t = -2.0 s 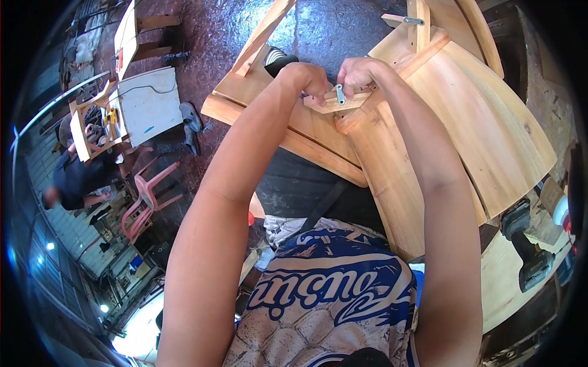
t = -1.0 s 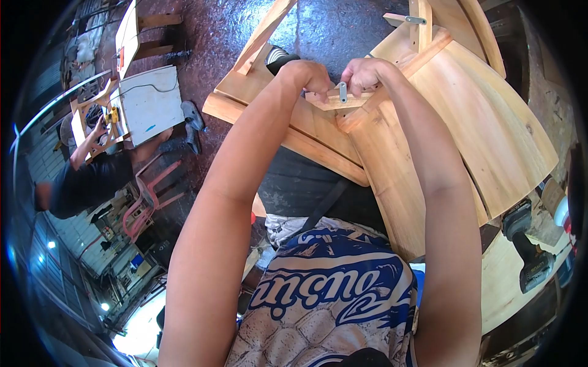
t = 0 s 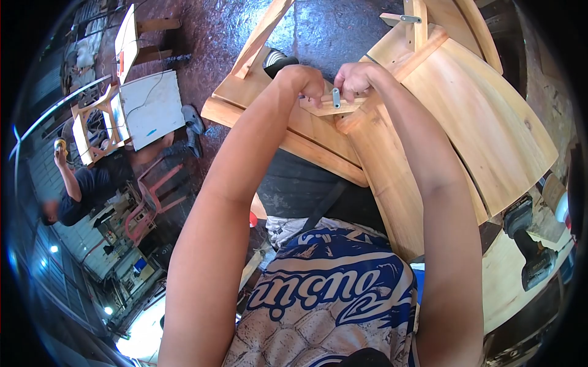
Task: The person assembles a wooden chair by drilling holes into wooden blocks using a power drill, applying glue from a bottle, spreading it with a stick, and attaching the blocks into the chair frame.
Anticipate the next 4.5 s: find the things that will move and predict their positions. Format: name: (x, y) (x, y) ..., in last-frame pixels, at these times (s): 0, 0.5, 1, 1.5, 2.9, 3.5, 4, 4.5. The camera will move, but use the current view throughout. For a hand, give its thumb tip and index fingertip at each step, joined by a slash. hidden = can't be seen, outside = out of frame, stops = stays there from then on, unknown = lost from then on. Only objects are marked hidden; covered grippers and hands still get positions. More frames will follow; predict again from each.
cordless power drill: (529, 246) (529, 246) (529, 246) (529, 246) (529, 246) (529, 240) (525, 339) (387, 24)
wooden block with metal bracket: (334, 107) (335, 108) (334, 107) (335, 108) (340, 106) (339, 107) (349, 105) (359, 95)
left hand: (318, 109)/(313, 97) (317, 110)/(312, 97) (315, 110)/(312, 97) (315, 108)/(313, 97) (325, 109)/(322, 95) (332, 110)/(328, 92) (333, 108)/(332, 89) (335, 98)/(334, 90)
right hand: (353, 103)/(340, 96) (351, 103)/(338, 97) (351, 105)/(340, 96) (350, 107)/(340, 93) (560, 179)/(568, 155) (531, 233)/(536, 237) (522, 340)/(534, 327) (385, 36)/(388, 34)

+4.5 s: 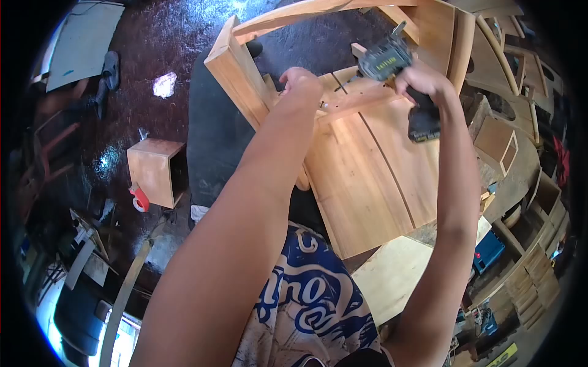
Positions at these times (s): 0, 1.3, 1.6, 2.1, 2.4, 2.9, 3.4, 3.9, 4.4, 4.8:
cordless power drill: (400, 78) (363, 63) (359, 61) (359, 61) (360, 61) (355, 62) stops
right hand: (401, 90)/(401, 88) (371, 78)/(365, 79) (369, 77)/(364, 78) (369, 75)/(364, 75) (371, 76)/(365, 77) (368, 76)/(364, 76) (369, 77)/(366, 77) stops

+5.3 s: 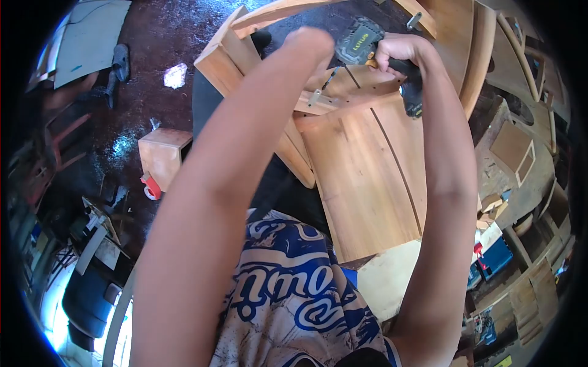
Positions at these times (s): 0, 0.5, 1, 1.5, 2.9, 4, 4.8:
cordless power drill: (375, 51) (359, 54) (367, 61) (367, 61) (356, 51) hidden hidden
left hand: (303, 79)/(305, 70) (355, 49)/(360, 31) (363, 52)/(367, 36) (367, 51)/(375, 39) (368, 48)/(367, 42) (279, 98)/(274, 83) (281, 97)/(277, 82)
right hand: (386, 68)/(377, 70) (364, 68)/(356, 66) (368, 70)/(365, 67) (363, 68)/(367, 71) (358, 65)/(359, 52) unknown

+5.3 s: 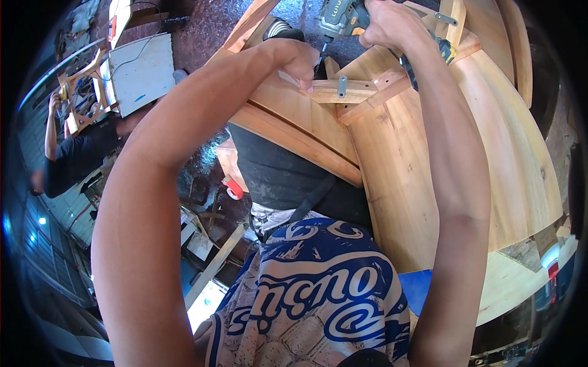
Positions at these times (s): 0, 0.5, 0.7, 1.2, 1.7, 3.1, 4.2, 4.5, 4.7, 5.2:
cordless power drill: hidden hidden hidden (355, 18) (356, 19) (351, 14) (348, 21) (349, 23) (347, 23) (348, 29)
left hand: (305, 91)/(301, 78) (307, 91)/(301, 79) (306, 93)/(301, 82) (307, 93)/(300, 80) (306, 94)/(300, 80) outside outside outside (352, 2)/(340, 4) (350, 12)/(339, 10)

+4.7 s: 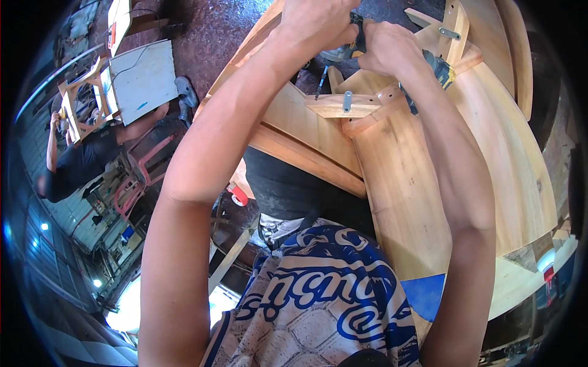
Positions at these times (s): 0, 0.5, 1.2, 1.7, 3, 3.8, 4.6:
cordless power drill: (355, 43) (354, 49) (355, 49) (380, 27) (381, 41) (382, 39) (386, 45)
left hand: (361, 27)/(349, 26) (358, 35)/(347, 32) (352, 32)/(344, 29) (368, 23)/(366, 11) (357, 31)/(353, 16) (358, 9)/(362, 12) (364, 11)/(364, 12)
right hand: (369, 54)/(373, 40) (368, 59)/(371, 41) (370, 60)/(373, 43) (393, 46)/(396, 23) (396, 44)/(395, 30) (391, 43)/(388, 25) (393, 46)/(394, 31)

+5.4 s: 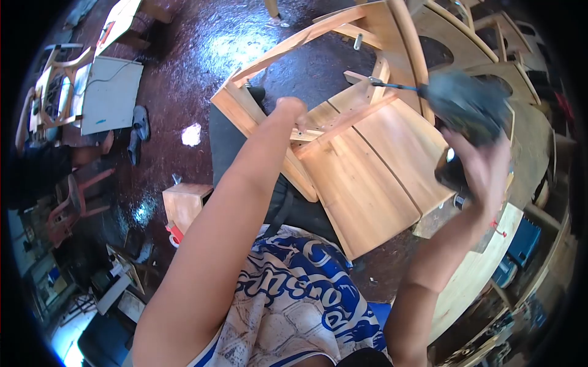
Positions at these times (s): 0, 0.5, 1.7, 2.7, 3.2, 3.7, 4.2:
wooden chair: (342, 136) (342, 136) (343, 133) (325, 100) (319, 91) (314, 90) (268, 49)
cordless power drill: (462, 119) (457, 303) (460, 270) stops
wooden block with metal bracket: (304, 135) (304, 135) (290, 133) (282, 150) (275, 161) (261, 164) (262, 117)
left hand: (303, 134)/(295, 123) (303, 132)/(296, 127) (224, 68)/(231, 64) (200, 105)/(203, 103) (207, 136)/(211, 133) (208, 134)/(215, 134) (214, 148)/(221, 151)
right hand: (452, 131)/(463, 110) (464, 298)/(469, 297) (394, 230)/(418, 225) (419, 154)/(435, 103) (410, 165)/(429, 107) (397, 165)/(423, 102) (351, 17)/outside

